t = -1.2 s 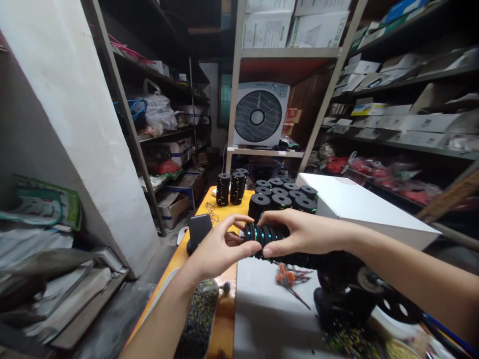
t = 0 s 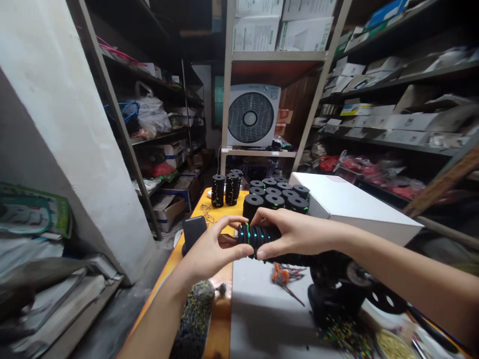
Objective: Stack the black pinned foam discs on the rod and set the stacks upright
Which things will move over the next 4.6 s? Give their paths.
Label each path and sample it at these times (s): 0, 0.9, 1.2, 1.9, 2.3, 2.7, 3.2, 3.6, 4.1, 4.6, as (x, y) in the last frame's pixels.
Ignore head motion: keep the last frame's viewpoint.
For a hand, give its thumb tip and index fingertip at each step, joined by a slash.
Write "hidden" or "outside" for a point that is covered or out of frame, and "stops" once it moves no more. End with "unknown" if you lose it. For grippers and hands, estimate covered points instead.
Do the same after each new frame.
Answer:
stack of black pinned foam discs: (269, 242) (274, 243) (273, 242) (273, 245) (277, 245) (275, 242) (280, 245) (283, 244) stops
left hand: (254, 249)/(247, 224) (261, 232)/(254, 229) (257, 252)/(252, 230) (270, 235)/(262, 226) (277, 244)/(271, 233) (277, 242)/(270, 232) (277, 239)/(269, 232) (285, 244)/(275, 230) (283, 242)/(270, 233) (283, 239)/(278, 228)
right hand: (256, 260)/(255, 232) (267, 245)/(254, 227) (265, 248)/(254, 228) (272, 236)/(261, 217) (275, 232)/(266, 235) (279, 244)/(265, 227) (295, 233)/(276, 229) (286, 239)/(272, 228) (290, 244)/(272, 229) (299, 236)/(280, 220)

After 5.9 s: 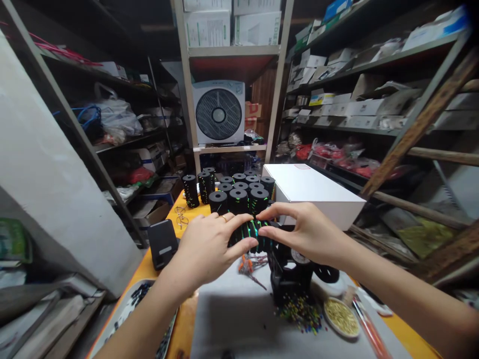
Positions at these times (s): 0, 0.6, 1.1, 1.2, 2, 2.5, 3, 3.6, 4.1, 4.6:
stack of black pinned foam discs: (242, 235) (242, 236) (229, 242) (230, 237) (216, 238) (218, 236) (218, 236) (220, 234) (218, 237) (215, 237)
small black ring washer: hidden outside outside outside outside outside outside outside outside (208, 352)
left hand: (257, 239)/(250, 219) (256, 238)/(251, 222) (224, 202)/(233, 205) (225, 205)/(233, 203) (182, 220)/(183, 207) (204, 237)/(207, 226) (209, 239)/(212, 226) (212, 248)/(214, 227) (156, 234)/(169, 216) outside/(222, 343)
right hand: (261, 229)/(258, 224) (265, 243)/(266, 241) (219, 234)/(226, 235) (217, 247)/(221, 235) (188, 249)/(193, 235) (202, 257)/(208, 236) (203, 255)/(213, 224) (205, 258)/(212, 226) (176, 257)/(198, 238) (181, 255)/(195, 235)

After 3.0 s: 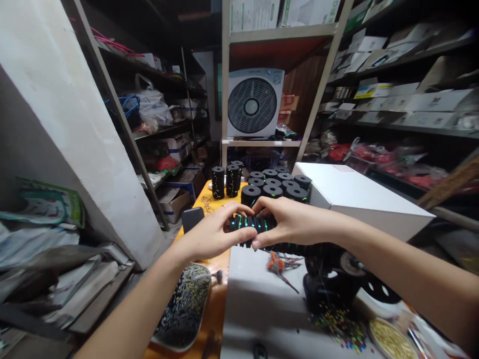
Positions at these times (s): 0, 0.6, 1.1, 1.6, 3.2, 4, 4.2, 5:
small black ring washer: (260, 351) (260, 351) (260, 351) (243, 341) hidden hidden hidden hidden
left hand: (255, 232)/(255, 219) (257, 242)/(258, 220) (204, 219)/(213, 204) (250, 353)/(260, 336) (222, 218)/(229, 210) (222, 217)/(233, 207) (225, 216)/(233, 202) (225, 213)/(232, 203)
right hand: (250, 247)/(252, 218) (254, 250)/(252, 219) (222, 245)/(238, 229) (226, 243)/(234, 226) (224, 251)/(227, 221) (269, 224)/(284, 232) (271, 226)/(281, 230) (271, 212)/(286, 234)

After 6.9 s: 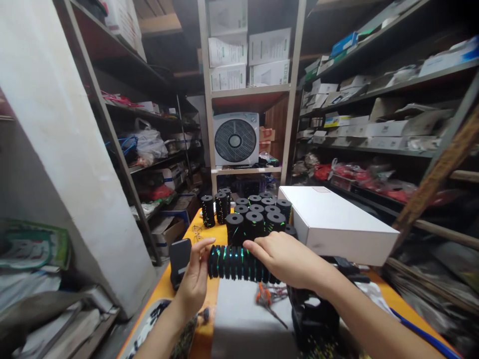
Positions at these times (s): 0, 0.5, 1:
left hand: (205, 254)/(211, 243) (223, 270)/(231, 264) (245, 284)/(248, 284)
right hand: (252, 259)/(260, 258) (249, 268)/(252, 244) (289, 338)/(295, 295)

